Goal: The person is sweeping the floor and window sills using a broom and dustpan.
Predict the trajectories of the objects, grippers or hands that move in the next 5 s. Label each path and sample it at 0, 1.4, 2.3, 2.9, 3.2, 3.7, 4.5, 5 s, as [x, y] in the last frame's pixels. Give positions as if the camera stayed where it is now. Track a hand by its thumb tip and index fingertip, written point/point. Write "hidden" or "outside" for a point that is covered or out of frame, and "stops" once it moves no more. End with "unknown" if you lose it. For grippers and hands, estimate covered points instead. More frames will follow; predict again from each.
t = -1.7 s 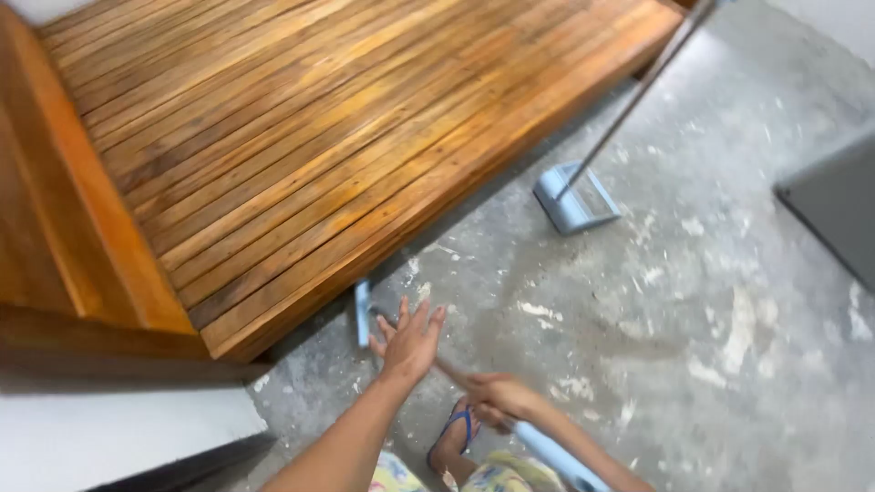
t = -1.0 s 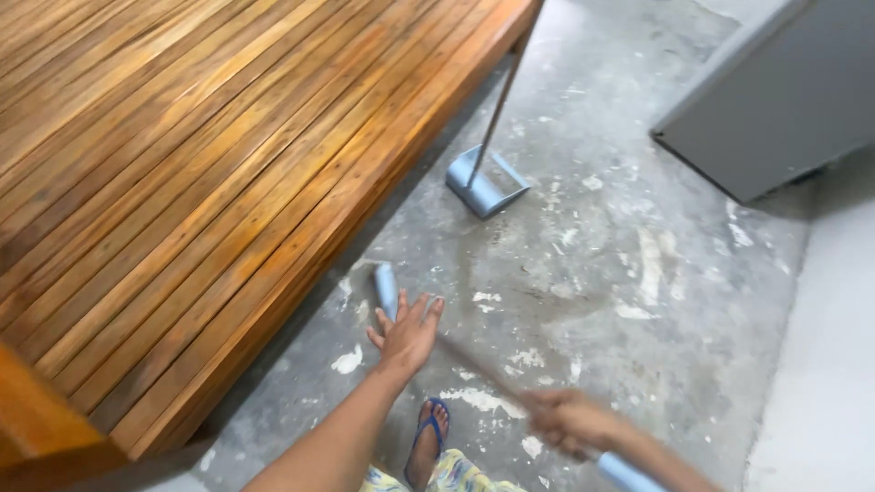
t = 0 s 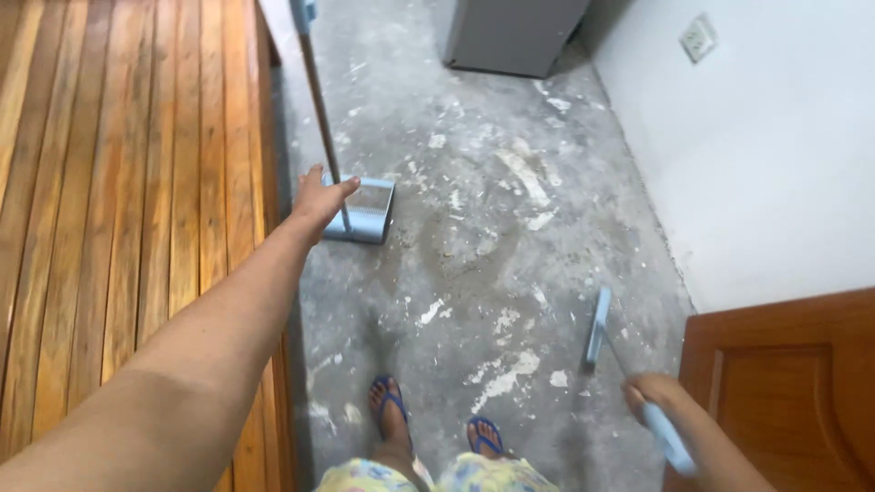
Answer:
light blue broom with metal handle: [622, 366] [652, 213] [613, 234] [611, 313] [600, 301] [695, 294] [633, 304] [659, 158]
light blue long-handled dustpan: [355, 212] [405, 216] [442, 302] [433, 321] [433, 311] [444, 317] [435, 311] [454, 291]
left hand: [359, 184]/[322, 164] [401, 120]/[386, 126] [458, 216]/[452, 227] [457, 235]/[447, 238] [453, 237]/[445, 251] [451, 244]/[445, 266] [466, 231]/[454, 249] [458, 224]/[459, 240]
right hand: [625, 382]/[628, 396] [649, 224]/[648, 231] [627, 260]/[622, 257] [658, 349]/[632, 325] [620, 328]/[609, 320] [710, 312]/[699, 316] [671, 330]/[646, 320] [671, 178]/[685, 180]

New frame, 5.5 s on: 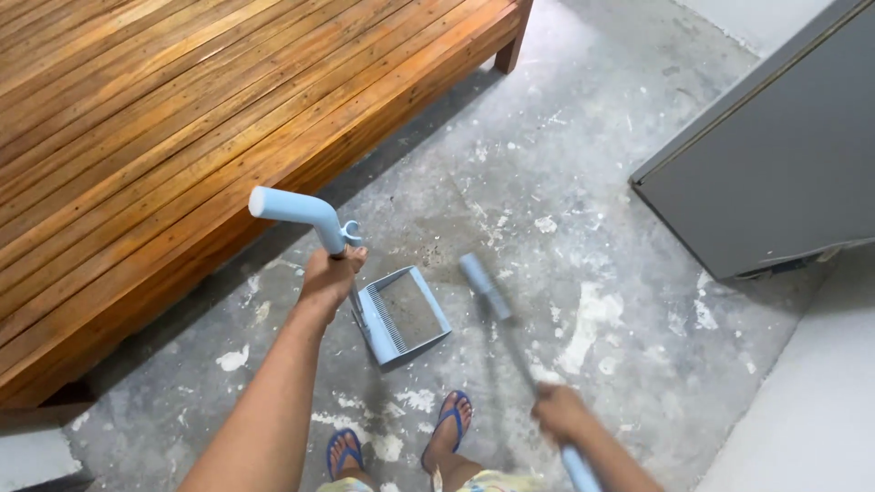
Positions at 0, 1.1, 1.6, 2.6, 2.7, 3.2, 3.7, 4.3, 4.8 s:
light blue broom with metal handle: [524, 369] [470, 360] [467, 362] [394, 412] [440, 343] [404, 274] [377, 327] [358, 408] [352, 447]
light blue long-handled dustpan: [396, 314] [337, 326] [277, 363] [174, 422] [165, 419] [147, 423] [150, 404] [169, 431] outside
left hand: [363, 249]/[356, 266] [275, 265]/[269, 288] [217, 303]/[214, 322] [108, 362]/[108, 383] [94, 365]/[97, 383] [54, 382]/[60, 397] [101, 352]/[101, 367] [88, 404]/[85, 425] outside
right hand: [538, 407]/[536, 403] [517, 413]/[503, 378] [488, 401]/[482, 373] [448, 467]/[441, 430] [483, 381]/[477, 358] [439, 304]/[439, 300] [398, 366]/[395, 347] [396, 459]/[386, 417] [388, 478]/[382, 459]

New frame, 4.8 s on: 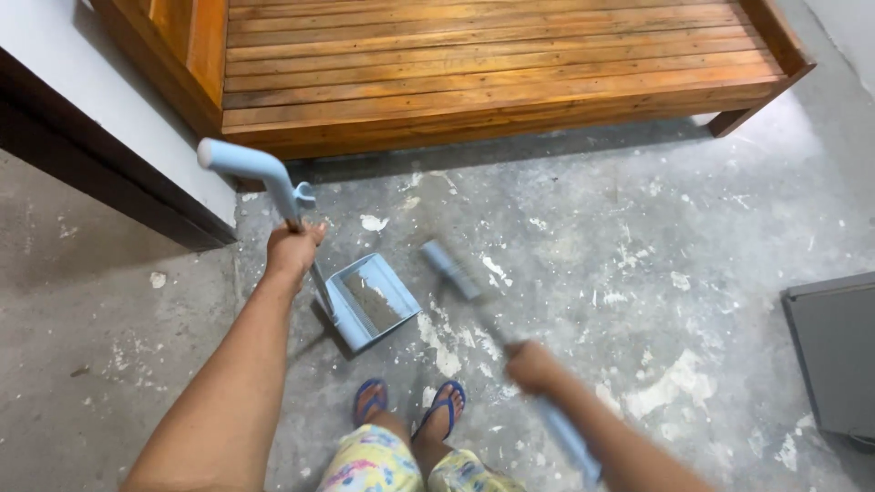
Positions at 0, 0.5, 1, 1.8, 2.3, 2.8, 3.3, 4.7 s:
light blue broom with metal handle: [495, 335] [519, 278] [381, 355] [335, 396] [415, 295] [343, 344] [438, 324] [783, 212]
light blue long-handled dustpan: [362, 301] [338, 319] [270, 312] [207, 340] [172, 345] [179, 339] [242, 319] [578, 144]
left hand: [326, 226]/[318, 236] [275, 236]/[267, 244] [234, 240]/[228, 250] [191, 256]/[178, 267] [131, 267]/[116, 278] [107, 264]/[100, 271] [176, 238]/[169, 243] [533, 92]/[529, 99]
right hand: [515, 370]/[508, 359] [535, 311]/[532, 305] [412, 384]/[402, 364] [370, 441]/[369, 416] [424, 327]/[424, 324] [364, 388]/[358, 360] [452, 359]/[452, 350] [764, 262]/[762, 255]

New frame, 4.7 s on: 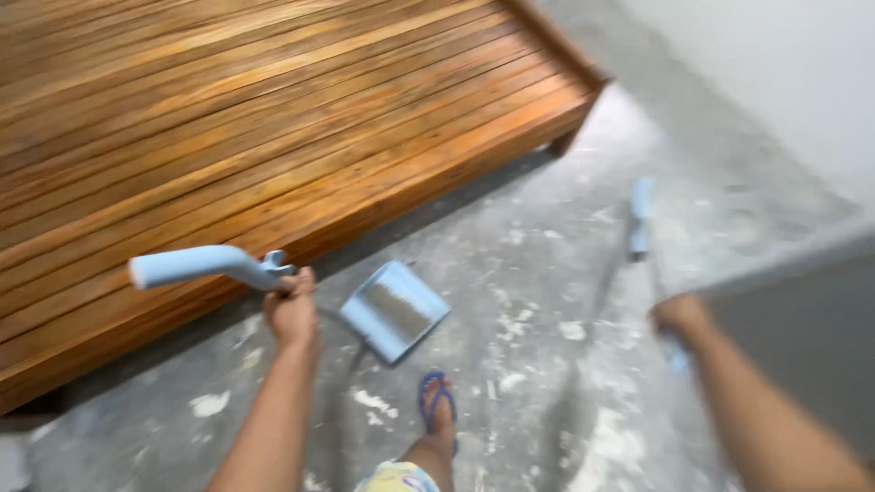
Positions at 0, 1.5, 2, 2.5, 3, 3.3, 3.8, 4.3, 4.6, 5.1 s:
light blue broom with metal handle: [654, 273] [569, 368] [719, 394] [575, 449] [653, 328] [620, 233] [476, 235] [494, 273] [543, 243] [508, 249]
light blue long-handled dustpan: [388, 312] [418, 365] [422, 368] [430, 371] [403, 363] [363, 360] [314, 384] [322, 399] stops
left hand: [306, 271]/[303, 282] [378, 323]/[372, 331] [392, 345]/[386, 352] [421, 340]/[409, 346] [329, 361]/[329, 369] [280, 386]/[285, 396] [210, 406]/[223, 417] [350, 375]/[327, 403] [456, 331]/[421, 337] [465, 348]/[435, 349]
right hand: [654, 338]/[649, 327] [617, 412]/[601, 397] [742, 443]/[734, 431] outside/[611, 482] [673, 367]/[671, 364] [612, 260]/[614, 269] [492, 273]/[495, 270] [583, 310]/[572, 298] [570, 294]/[578, 301] [504, 291]/[504, 291]

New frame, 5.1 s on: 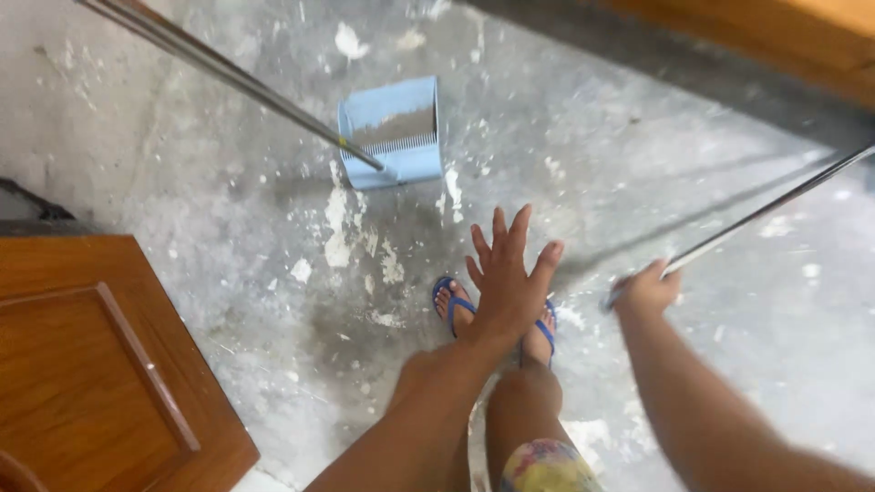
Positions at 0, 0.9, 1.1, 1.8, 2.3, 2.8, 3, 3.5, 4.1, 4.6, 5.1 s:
light blue broom with metal handle: [745, 221] [579, 236] [627, 222] [542, 106] [546, 118] [575, 45] [564, 21] [647, 62] [456, 122] [586, 134] [406, 167]
light blue long-handled dustpan: [387, 134] [387, 134] [387, 134] [387, 134] [387, 134] [387, 134] [387, 134] [387, 134] [256, 103] [215, 74] [170, 75]
left hand: [561, 250]/[526, 208] [538, 226]/[508, 195] [536, 227]/[506, 197] [493, 206]/[470, 182] [506, 175]/[471, 148] [637, 106]/[556, 86] [556, 75]/[479, 69] outside outside outside outside
right hand: [662, 256]/[660, 258] [584, 344]/[588, 363] [612, 322]/[613, 339] [540, 95]/[540, 97] [586, 212]/[596, 242] [621, 117]/[615, 120] [607, 111]/[608, 132] [711, 162]/[710, 170] [498, 194]/[504, 200] [570, 191]/[573, 210] [402, 240]/[405, 242]

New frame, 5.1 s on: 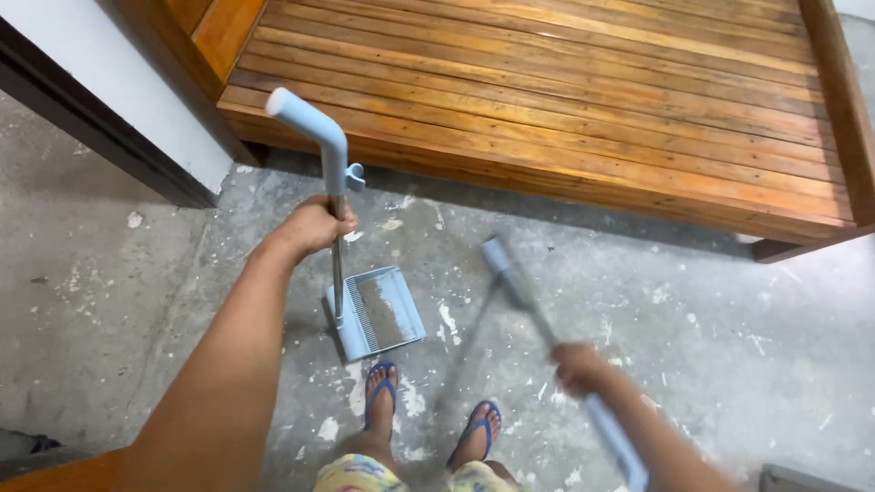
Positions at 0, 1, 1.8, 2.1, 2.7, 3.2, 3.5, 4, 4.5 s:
light blue broom with metal handle: [544, 331] [428, 352] [442, 388] [421, 381] [428, 317] [369, 380] [332, 394] [354, 423] outside
light blue long-handled dustpan: [372, 310] [306, 291] [321, 287] [314, 293] [216, 307] [154, 277] [161, 271] [237, 285] [258, 315]
left hand: [355, 225]/[350, 224] [270, 226]/[266, 231] [269, 217]/[266, 232] [272, 215]/[268, 224] [178, 206]/[174, 215] [158, 219]/[151, 233] [169, 225]/[170, 230] [222, 248]/[208, 255] [416, 423]/[424, 408]
right hand: [557, 365]/[556, 365] [443, 398]/[439, 380] [442, 438]/[448, 420] [435, 423]/[434, 405] [429, 357]/[428, 341] [364, 420]/[378, 412] [327, 415]/[329, 414] [347, 482]/outside outside

